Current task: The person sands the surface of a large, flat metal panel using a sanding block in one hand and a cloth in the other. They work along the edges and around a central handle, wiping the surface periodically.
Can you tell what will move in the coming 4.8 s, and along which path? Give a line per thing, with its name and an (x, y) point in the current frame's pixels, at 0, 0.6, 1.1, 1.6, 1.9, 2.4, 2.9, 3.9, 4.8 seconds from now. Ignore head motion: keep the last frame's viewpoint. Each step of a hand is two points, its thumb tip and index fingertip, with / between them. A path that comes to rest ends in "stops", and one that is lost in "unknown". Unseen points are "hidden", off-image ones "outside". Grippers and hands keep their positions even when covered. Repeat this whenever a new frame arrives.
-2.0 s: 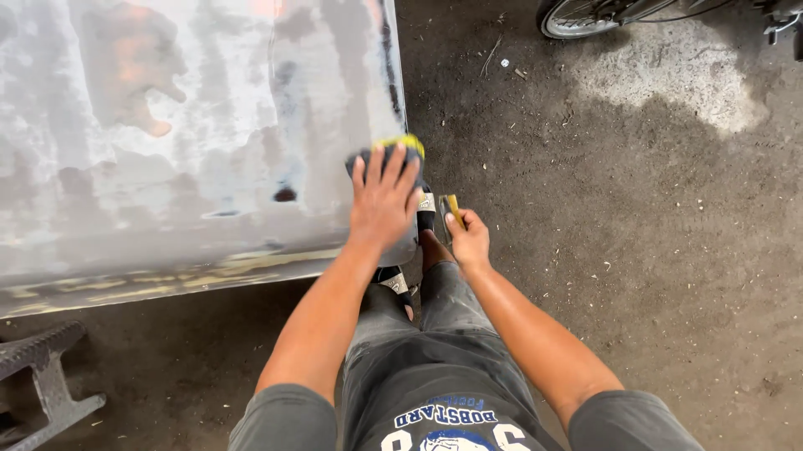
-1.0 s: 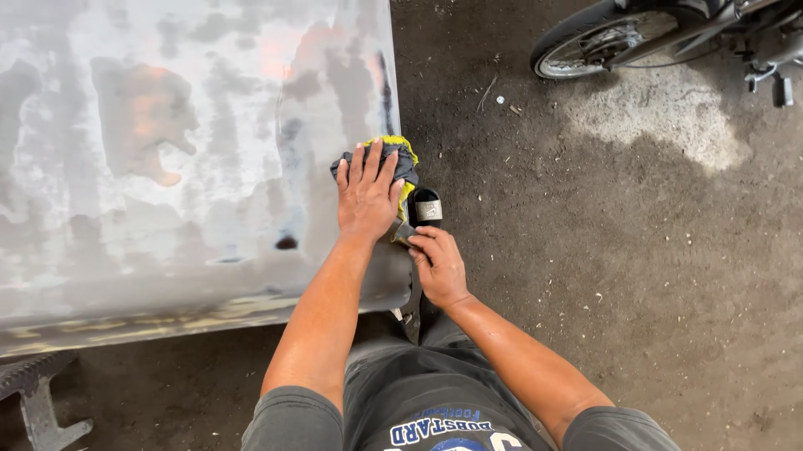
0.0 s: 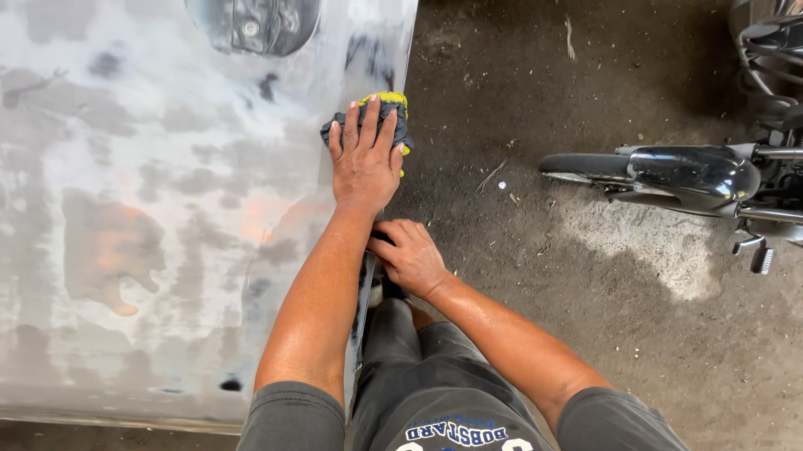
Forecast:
gray cloth with yellow trim: (370, 123) (393, 30) (299, 111) (310, 93) (318, 77) stops
small sanding block: (379, 238) (379, 215) (395, 82) (404, 75) (403, 134) (399, 174) (369, 224) (385, 121) (385, 172)
left hand: (399, 149)/(391, 113) (413, 58)/(407, 19) (309, 133)/(285, 105) (325, 113)/(303, 82) (335, 97)/(315, 67) stops
right hand: (381, 257)/(367, 241) (382, 235)/(372, 215) (411, 103)/(401, 87) (410, 103)/(409, 89) (406, 154)/(408, 139) (403, 183)/(404, 174) (394, 236)/(372, 222) (403, 144)/(390, 125) (407, 184)/(388, 172)

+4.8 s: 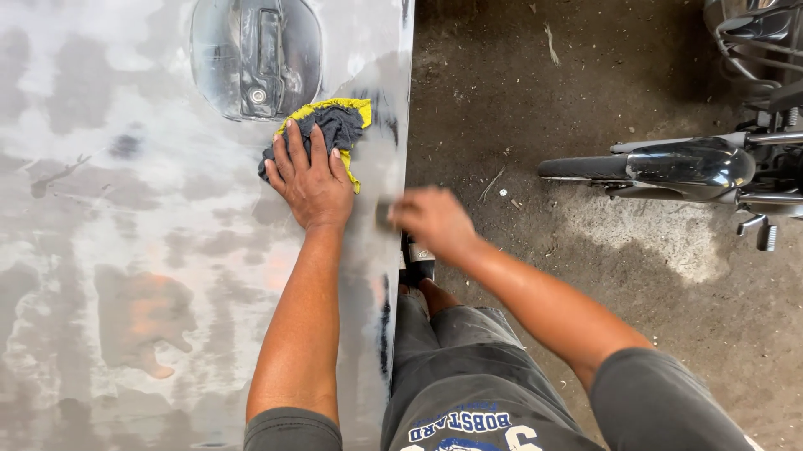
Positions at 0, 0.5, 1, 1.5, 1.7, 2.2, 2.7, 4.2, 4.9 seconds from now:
gray cloth with yellow trim: (321, 135) (320, 135) (320, 133) (322, 135) (324, 134) (325, 147) (380, 169) (368, 389) (359, 318)
small sanding block: (389, 215) (387, 247) (382, 259) (383, 238) (390, 185) (381, 266) (420, 53) (436, 294) (398, 320)
left hand: (335, 153)/(315, 128) (334, 154)/(315, 129) (335, 153)/(315, 127) (335, 155)/(315, 130) (339, 155)/(319, 130) (346, 177)/(331, 144) (413, 196)/(403, 162) (387, 412)/(374, 386) (381, 334)/(362, 304)
right hand: (411, 224)/(392, 216) (409, 244)/(389, 247) (407, 261)/(388, 253) (401, 251)/(385, 238) (415, 196)/(395, 188) (404, 263)/(387, 258) (421, 68)/(424, 59) (439, 306)/(440, 295) (406, 335)/(404, 323)

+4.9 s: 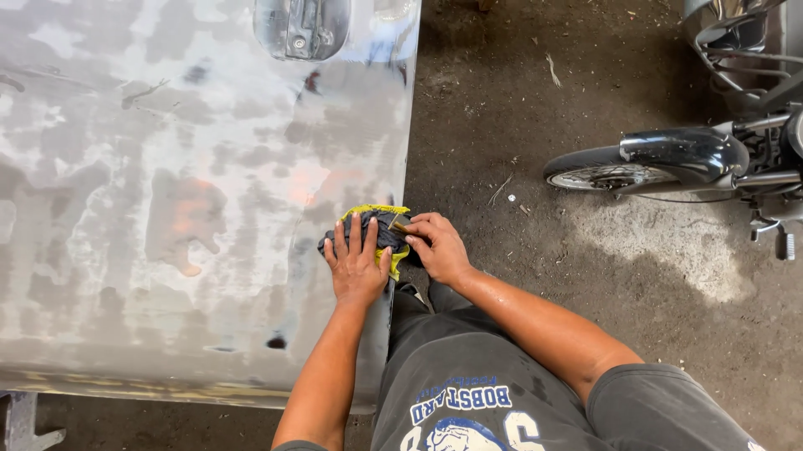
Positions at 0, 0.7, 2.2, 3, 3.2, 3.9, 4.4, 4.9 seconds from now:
gray cloth with yellow trim: (369, 233) (361, 107) (337, 107) (337, 110) (337, 109) (339, 148) stops
small sanding block: (403, 225) (383, 183) (391, 185) (411, 39) (398, 93) (395, 181) (395, 160) (401, 118)
left hand: (388, 250)/(372, 220) (372, 125)/(360, 92) (351, 131)/(330, 107) (352, 131)/(333, 109) (353, 132)/(332, 110) (355, 173)/(337, 149) (357, 179)/(340, 155) (357, 180)/(339, 156)
right hand: (410, 239)/(408, 229) (398, 198)/(387, 183) (411, 190)/(395, 178) (421, 52)/(415, 45) (413, 107)/(401, 96) (411, 194)/(398, 180) (417, 174)/(398, 161) (419, 134)/(405, 123)

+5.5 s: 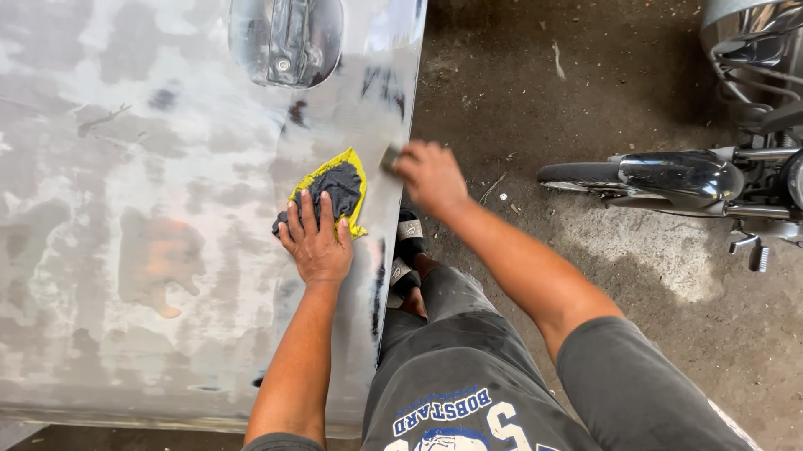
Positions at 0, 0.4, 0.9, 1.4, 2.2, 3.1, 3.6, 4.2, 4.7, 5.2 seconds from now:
gray cloth with yellow trim: (326, 194) (329, 192) (326, 191) (345, 76) (321, 111) (323, 145) (310, 123) (304, 103) stops
small sanding block: (393, 160) (387, 193) (370, 191) outside outside (336, 10) (337, 21) (334, 48) (335, 50) (337, 28)
left hand: (344, 221)/(325, 194) (347, 218)/(330, 189) (351, 212)/(328, 185) (376, 88)/(344, 63) (347, 118)/(312, 113) (344, 141)/(310, 151) (332, 109)/(297, 129) (327, 87)/(291, 105) stops
right hand: (406, 180)/(397, 166) (403, 209)/(389, 197) (399, 207)/(377, 196) (392, 3)/outside outside outside/(343, 1) outside/(342, 5) (353, 31)/(342, 40) (354, 24)/(344, 38) (354, 12)/(348, 23)

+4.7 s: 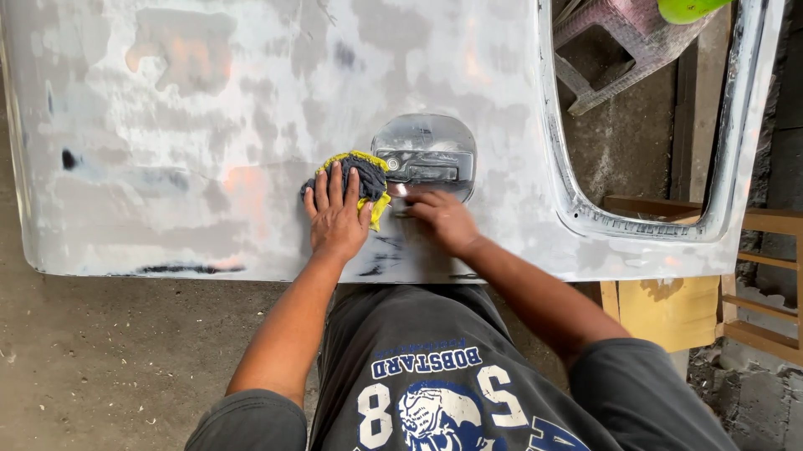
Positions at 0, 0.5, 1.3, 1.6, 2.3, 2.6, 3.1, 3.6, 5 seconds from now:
small sanding block: (403, 205) (424, 205) (428, 210) (396, 213) (419, 210) (397, 207) (401, 206) (407, 214) (443, 211)
left hand: (368, 205)/(354, 170) (368, 205)/(352, 170) (366, 204)/(351, 170) (368, 205)/(353, 170) (366, 204)/(351, 169) (374, 209)/(360, 175) (376, 212)/(366, 178) stops
right hand: (425, 221)/(413, 213) (437, 219)/(429, 214) (444, 226)/(438, 220) (409, 227)/(401, 219) (433, 224)/(426, 217) (415, 224)/(406, 217) (417, 224)/(408, 215) (424, 230)/(413, 221) (458, 224)/(450, 217)

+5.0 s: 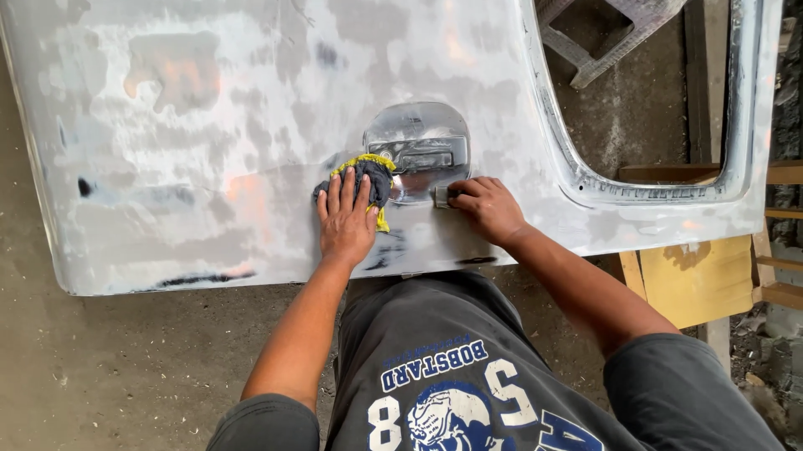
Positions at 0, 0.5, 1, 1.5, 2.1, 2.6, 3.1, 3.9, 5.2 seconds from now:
gray cloth with yellow trim: (360, 183) (361, 179) (390, 199) (436, 191) (451, 186) (444, 185) (378, 196) (374, 202) (327, 177)
small sanding block: (444, 197) (454, 192) (463, 188) (507, 176) (515, 182) (518, 191) (503, 181) (475, 183) (417, 198)
left hand: (374, 211)/(365, 179) (375, 208)/(367, 176) (407, 222)/(399, 189) (445, 207)/(439, 181) (475, 201)/(449, 176) (468, 195)/(434, 172) (397, 215)/(386, 183) (381, 235)/(388, 202) (337, 191)/(318, 165)
right hand: (460, 208)/(451, 202) (470, 204)/(458, 198) (474, 204)/(470, 198) (514, 189)/(516, 185) (523, 194)/(523, 188) (527, 203)/(525, 199) (511, 193)/(512, 186) (480, 197)/(483, 187) (436, 211)/(427, 205)

